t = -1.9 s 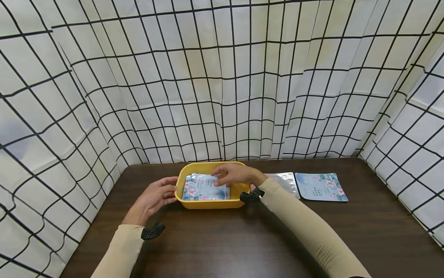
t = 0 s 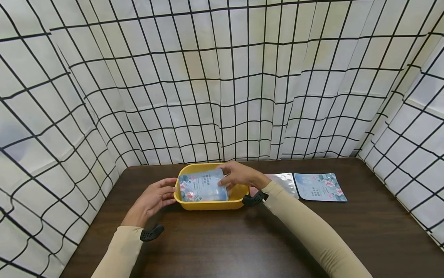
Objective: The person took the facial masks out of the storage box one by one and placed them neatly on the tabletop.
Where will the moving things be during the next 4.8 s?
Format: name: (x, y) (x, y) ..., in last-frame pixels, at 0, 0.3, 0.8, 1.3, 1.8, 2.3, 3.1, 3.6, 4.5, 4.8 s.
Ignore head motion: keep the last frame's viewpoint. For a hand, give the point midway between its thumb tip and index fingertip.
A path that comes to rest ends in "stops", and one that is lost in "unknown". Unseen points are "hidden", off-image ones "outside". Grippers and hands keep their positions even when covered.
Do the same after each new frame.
blue floral facial mask packet: (203, 186) (205, 183) (209, 176) (217, 172) (227, 173) (239, 174) (256, 178) (265, 184) (280, 200) (280, 207)
right hand: (207, 180) (209, 173) (215, 167) (223, 163) (234, 163) (245, 165) (265, 167) (273, 176) (286, 190) (286, 196)

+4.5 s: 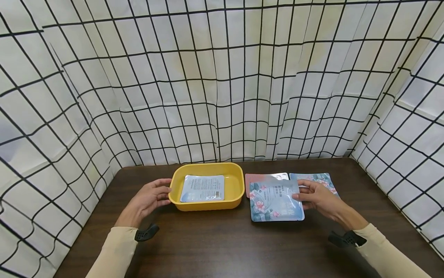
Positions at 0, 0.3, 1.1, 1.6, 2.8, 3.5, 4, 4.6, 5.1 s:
blue floral facial mask packet: (276, 200) (276, 206) (273, 215) (274, 220) (275, 222) (274, 223) (273, 224) stops
right hand: (282, 190) (281, 195) (281, 204) (281, 207) (282, 204) (282, 205) (281, 203) (270, 185) (253, 174)

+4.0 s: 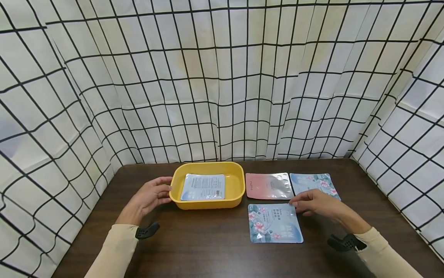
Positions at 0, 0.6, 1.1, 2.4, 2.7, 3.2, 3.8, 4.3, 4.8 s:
right hand: (282, 202) (271, 184) (254, 173) (222, 166) (216, 167) (209, 170) (206, 173) (204, 176) (204, 177)

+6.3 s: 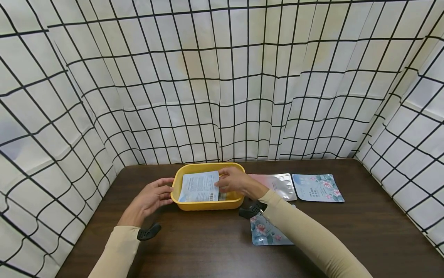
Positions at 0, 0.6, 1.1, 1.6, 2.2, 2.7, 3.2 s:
pale blue facial mask packet with printed text: (200, 187) (199, 186) (200, 185) (203, 182) (211, 177) (226, 175) (245, 175)
right hand: (206, 179) (202, 178) (201, 178) (206, 171) (217, 166) (232, 163) (250, 164)

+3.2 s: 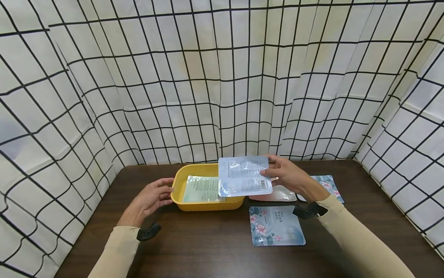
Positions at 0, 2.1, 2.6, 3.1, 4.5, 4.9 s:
pale blue facial mask packet with printed text: (245, 176) hidden hidden (330, 223) (333, 223) (333, 223)

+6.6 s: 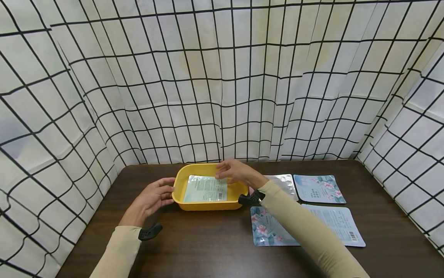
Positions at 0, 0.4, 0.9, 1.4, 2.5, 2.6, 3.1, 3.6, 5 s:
light green facial mask packet: (206, 188) (205, 189) (203, 189) (202, 186) (203, 184) (204, 184) (216, 179) (234, 185) (280, 247)
right hand: (207, 172) (206, 176) (206, 175) (209, 173) (204, 178) (206, 176) (220, 170) (238, 174) (283, 231)

